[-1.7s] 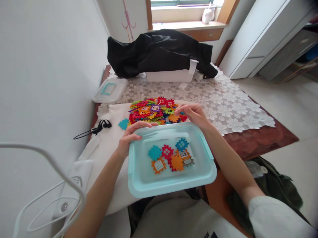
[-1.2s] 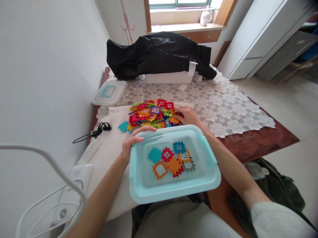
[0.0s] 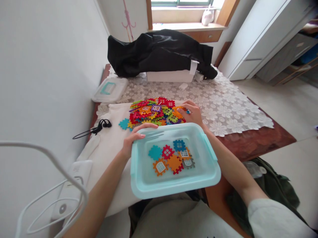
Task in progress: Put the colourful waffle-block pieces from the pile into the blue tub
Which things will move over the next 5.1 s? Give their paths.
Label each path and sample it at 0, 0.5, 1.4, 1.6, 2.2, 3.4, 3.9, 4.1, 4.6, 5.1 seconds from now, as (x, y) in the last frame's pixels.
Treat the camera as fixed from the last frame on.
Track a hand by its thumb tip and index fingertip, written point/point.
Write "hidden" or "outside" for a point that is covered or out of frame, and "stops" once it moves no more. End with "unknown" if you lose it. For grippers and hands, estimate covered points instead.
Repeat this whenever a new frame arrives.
light blue plastic tub: (175, 159) (174, 159) (175, 159) (174, 159) (170, 159) (156, 160) (156, 160) (156, 160) (160, 161) (160, 160)
bunch of orange waffle blocks: (179, 112) (179, 147) stops
lime green waffle block: hidden hidden (179, 113) (180, 108) (152, 172) stops
red window waffle block: hidden hidden hidden hidden hidden (132, 122) (122, 113) (140, 131) (145, 151) (145, 151)
left hand: (144, 137)/(156, 129) (144, 137)/(155, 129) (144, 137)/(156, 129) (143, 137)/(155, 128) (142, 133)/(148, 128) (139, 121)/(137, 121) (113, 112)/(113, 115) (133, 125)/(131, 126) (136, 137)/(140, 130) (136, 133)/(136, 130)
right hand: (176, 108)/(176, 110) (188, 106)/(175, 117) (175, 109)/(175, 114) (185, 101)/(184, 111) (189, 115)/(178, 125) (173, 114)/(172, 113) (171, 116)/(171, 114) (172, 115)/(172, 113) (172, 116)/(169, 110) (171, 118)/(171, 115)

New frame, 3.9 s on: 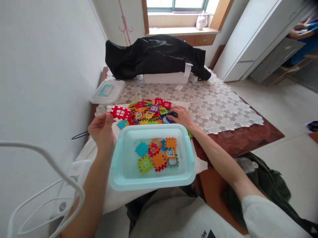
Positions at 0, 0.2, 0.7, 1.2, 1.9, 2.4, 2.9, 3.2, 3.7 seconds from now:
red window waffle block: (120, 113) (137, 129) (142, 148) stops
bunch of blue and purple waffle blocks: (170, 118) (170, 118) (170, 118) (172, 115) (174, 112) (174, 111) (179, 107) (172, 123) (169, 150)
left hand: (111, 112)/(111, 115) (130, 123)/(129, 125) (134, 135)/(137, 129) (134, 131)/(134, 129) stops
right hand: (168, 116)/(167, 114) (169, 115)/(168, 113) (168, 116)/(165, 110) (168, 118)/(167, 115) (168, 113)/(169, 111) (168, 112)/(170, 110) (179, 107)/(179, 104) (174, 128)/(172, 122) (175, 116)/(165, 121)

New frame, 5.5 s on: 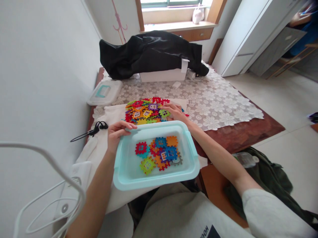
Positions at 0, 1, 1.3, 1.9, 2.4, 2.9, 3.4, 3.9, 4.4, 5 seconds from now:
bunch of green and orange waffle blocks: (165, 114) (175, 107) (172, 122) (166, 144) stops
bunch of blue, green and purple waffle blocks: hidden hidden hidden (172, 113) (171, 112) (171, 111) (172, 107) (170, 119) (172, 138) (172, 138)
right hand: (166, 116)/(159, 111) (175, 104)/(173, 96) (172, 121)/(164, 115) (167, 113)/(168, 105) (171, 114)/(166, 112) (171, 114)/(168, 107) (168, 111)/(167, 104) (177, 125)/(167, 112) (165, 116)/(165, 107) (168, 114)/(166, 112)

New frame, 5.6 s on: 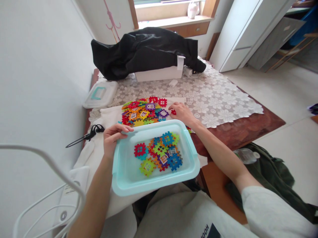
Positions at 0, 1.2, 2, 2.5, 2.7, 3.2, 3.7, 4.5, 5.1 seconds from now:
bunch of purple and red waffle blocks: (165, 114) (165, 115) (166, 114) (165, 108) (168, 118) (156, 144) stops
bunch of red and purple waffle blocks: hidden hidden hidden hidden hidden (151, 107) (151, 107) (153, 111) (161, 117)
right hand: (171, 113)/(168, 111) (162, 118)/(160, 111) (163, 119)/(162, 110) (169, 114)/(164, 102) (180, 126)/(163, 110) (160, 116)/(158, 108) (159, 121)/(155, 112) (160, 126)/(153, 119) (160, 122)/(156, 114)

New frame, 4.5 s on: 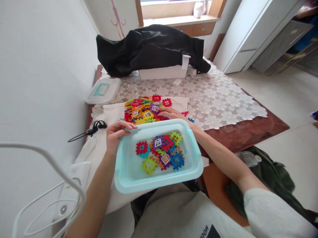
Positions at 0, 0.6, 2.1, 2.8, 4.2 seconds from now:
light blue plastic tub: (158, 155) (159, 156) (159, 155) (159, 157) (156, 146)
bunch of red and purple waffle blocks: (156, 109) (163, 115) (168, 115) (170, 120) (176, 150)
right hand: (163, 124)/(156, 118) (163, 121)/(158, 113) (164, 119)/(163, 111) (181, 128)/(161, 108) (163, 123)/(159, 120)

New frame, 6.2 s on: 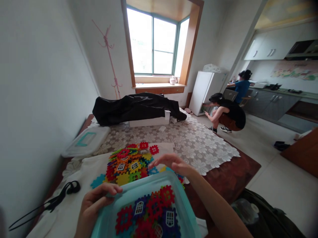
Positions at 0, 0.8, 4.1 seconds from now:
right hand: (171, 166)/(153, 167) (149, 176)/(150, 169) (147, 173)/(143, 160)

